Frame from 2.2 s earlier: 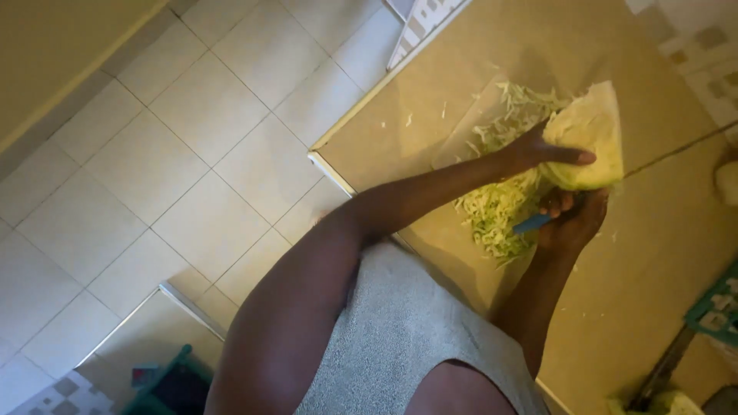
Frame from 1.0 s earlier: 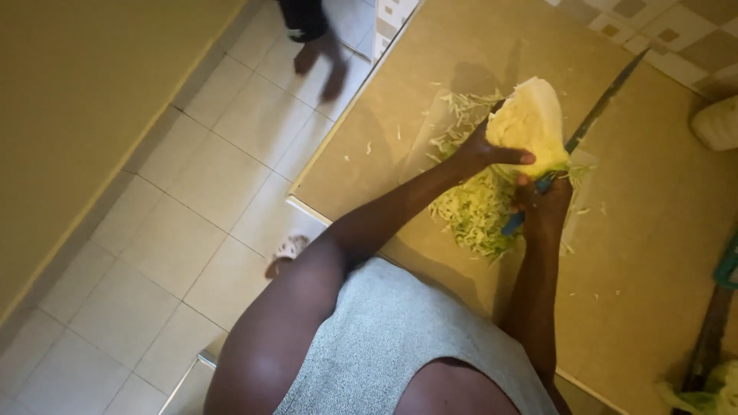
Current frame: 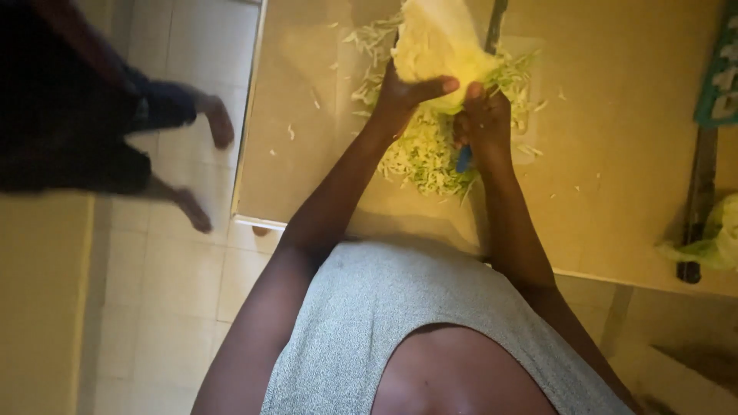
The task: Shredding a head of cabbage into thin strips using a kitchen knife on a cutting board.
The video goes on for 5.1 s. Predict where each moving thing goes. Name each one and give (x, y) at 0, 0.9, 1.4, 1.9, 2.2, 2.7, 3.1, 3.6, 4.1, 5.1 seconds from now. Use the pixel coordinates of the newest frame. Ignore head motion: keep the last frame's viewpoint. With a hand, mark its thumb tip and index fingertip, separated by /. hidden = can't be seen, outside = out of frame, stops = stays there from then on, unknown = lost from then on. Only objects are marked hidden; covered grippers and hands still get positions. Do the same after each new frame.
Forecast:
cabbage wedge: (441, 51) (444, 51) (420, 30) (460, 62) (446, 77) (456, 82) (438, 69) (472, 109) (494, 141) (470, 117)
blue-handled kitchen knife: (491, 40) (496, 44) (461, 58) (491, 54) (504, 59) (527, 69) (496, 80) (477, 113) (521, 80) (471, 97)
left hand: (458, 86)/(442, 40) (457, 83)/(440, 40) (455, 66)/(401, 6) (487, 129)/(423, 46) (421, 76)/(425, 37) (444, 89)/(452, 43) (423, 73)/(427, 21) (453, 114)/(474, 55) (475, 148)/(505, 94) (459, 122)/(485, 68)
right hand: (471, 82)/(476, 114) (450, 100)/(455, 95) (464, 91)/(454, 114) (485, 87)/(472, 91) (473, 104)/(487, 62) (494, 94)/(501, 67) (491, 87)/(503, 60) (503, 108)/(504, 107) (538, 87)/(547, 107) (495, 92)/(498, 96)

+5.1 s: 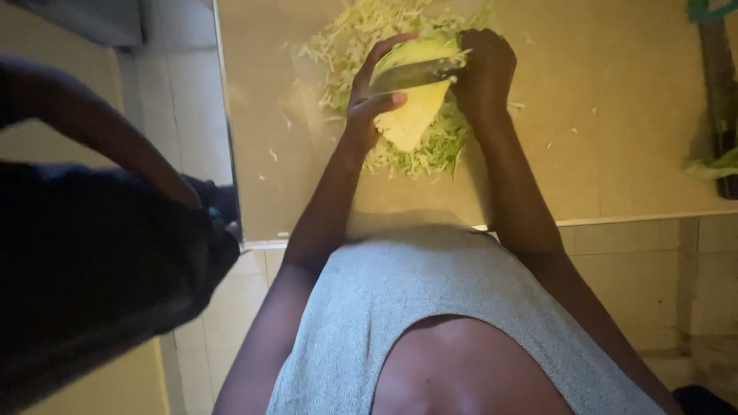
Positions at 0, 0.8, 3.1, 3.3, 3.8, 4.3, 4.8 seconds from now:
cabbage wedge: (413, 92) (376, 52) (408, 64) (426, 37) (393, 34) (408, 12) (414, 19)
blue-handled kitchen knife: (432, 70) (454, 46) (498, 17) outside (423, 27) outside outside
left hand: (403, 100)/(412, 40) (359, 52)/(367, 44) (344, 28)/(397, 17) (341, 7)/outside outside outside outside
right hand: (456, 58)/(458, 61) (450, 60)/(466, 73) (463, 49)/(476, 29) (479, 14)/(502, 5) (426, 49)/(436, 36) (433, 52)/(449, 40) (420, 52)/(438, 38)

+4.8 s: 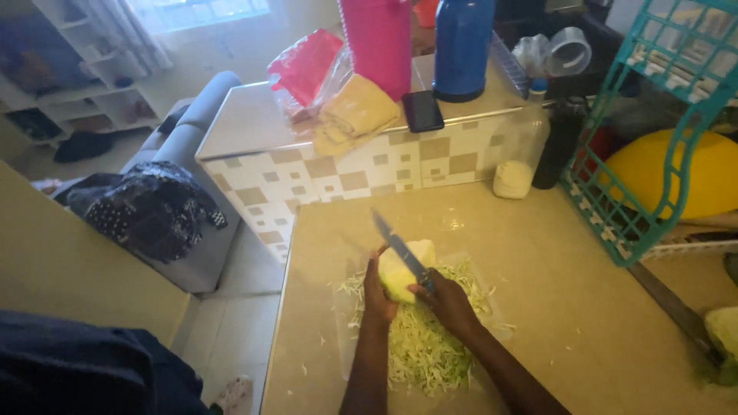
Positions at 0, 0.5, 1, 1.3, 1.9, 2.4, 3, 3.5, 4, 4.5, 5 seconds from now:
cabbage wedge: (402, 270) (431, 268) (399, 274) (395, 262) (397, 266) (404, 263) (404, 265) (403, 272) stops
blue-handled kitchen knife: (406, 255) (443, 243) (417, 257) (412, 254) (419, 256) (419, 246) (392, 264) (405, 266) (414, 269) (395, 295) (414, 264)
left hand: (371, 252)/(389, 245) (407, 250)/(404, 240) (390, 253)/(381, 242) (387, 252)/(380, 242) (396, 251)/(380, 242) (422, 260)/(396, 242) (408, 257)/(397, 245) (390, 253)/(387, 244) (404, 255)/(384, 240) (387, 256)/(370, 241) (402, 259)/(397, 255)
right hand: (405, 287)/(419, 280) (443, 278)/(450, 284) (418, 280)/(427, 290) (420, 288)/(429, 295) (428, 267)/(428, 305) (430, 288)/(434, 296) (412, 286)/(417, 315) (412, 277)/(423, 304) (413, 278)/(416, 298) (397, 295)/(406, 322) (419, 272)/(424, 300)

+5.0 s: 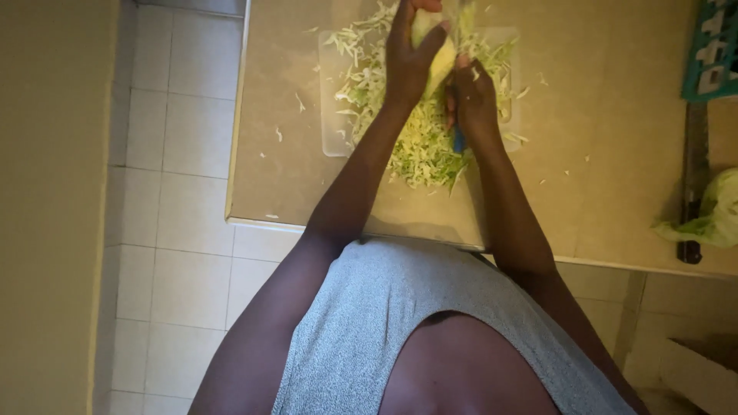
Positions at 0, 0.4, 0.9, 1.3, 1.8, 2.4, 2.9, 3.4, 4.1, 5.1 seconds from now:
blue-handled kitchen knife: (459, 40) (414, 63) (431, 51) (440, 62) (449, 53) (436, 68) (418, 78) (415, 74) (413, 76) (493, 44)
left hand: (444, 25)/(437, 15) (418, 10)/outside (425, 5)/(421, 8) (432, 14)/(429, 7) (427, 17)/outside (423, 16)/outside (413, 16)/outside (416, 19)/(416, 10) (410, 10)/(423, 29) (448, 91)/(436, 11)
right hand: (464, 55)/(450, 97) (420, 84)/(419, 124) (440, 72)/(432, 106) (445, 65)/(437, 88) (453, 62)/(448, 94) (431, 73)/(430, 97) (417, 87)/(422, 132) (416, 84)/(421, 130) (413, 87)/(422, 134) (487, 54)/(486, 70)

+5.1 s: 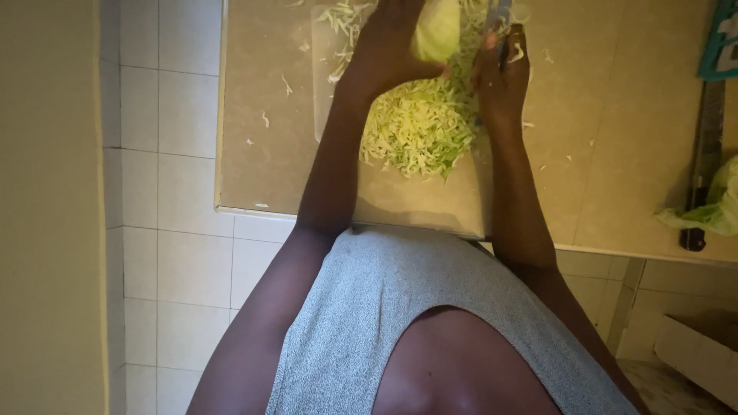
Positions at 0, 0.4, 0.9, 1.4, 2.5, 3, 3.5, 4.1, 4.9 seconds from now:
cabbage wedge: (436, 28) (414, 13) (417, 11) (446, 32) (446, 39) (449, 37) (428, 26) (440, 35) (421, 28)
blue-handled kitchen knife: (496, 23) (470, 11) (463, 9) (485, 12) (423, 64) (416, 65) (454, 0) (406, 66) (448, 11)
left hand: (447, 74)/outside outside outside outside (396, 19)/(411, 2) (394, 23)/(399, 2) outside (379, 6)/outside outside
right hand: (489, 35)/(488, 53) (486, 48)/(489, 18) (481, 52)/(475, 40) (483, 36)/(472, 51) (444, 64)/(442, 79) (427, 87)/(430, 106) (456, 21)/(456, 39) (423, 102)/(428, 126) (456, 14)/outside

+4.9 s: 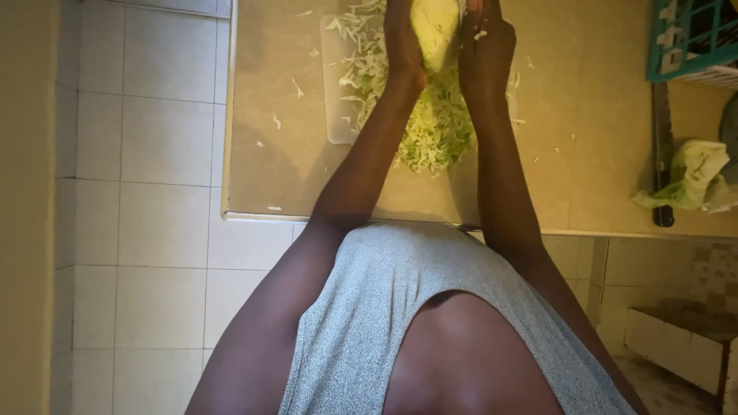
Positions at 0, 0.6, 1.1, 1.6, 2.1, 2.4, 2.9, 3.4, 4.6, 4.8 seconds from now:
cabbage wedge: (435, 28) (447, 30) (437, 36) (447, 38) (438, 49) (450, 56) (437, 39) (437, 50) (438, 53) (432, 54)
blue-handled kitchen knife: (465, 9) (424, 55) (465, 25) (435, 52) (446, 43) (438, 76) (431, 74) (424, 73) (439, 67) hidden
left hand: outside outside (408, 2)/outside (400, 18)/(399, 6) (408, 20)/(413, 13) (401, 27)/(404, 16) (407, 18)/(399, 0) (404, 37)/(399, 13) (393, 22)/(395, 13) (395, 23)/(402, 14)
right hand: (474, 10)/outside (440, 72)/(437, 97) (478, 20)/(472, 32) (444, 60)/(444, 83) (447, 56)/(443, 74) (447, 93)/(440, 112) (472, 25)/(469, 28) (438, 86)/(433, 110) (452, 71)/(453, 98) (471, 40)/(464, 53)

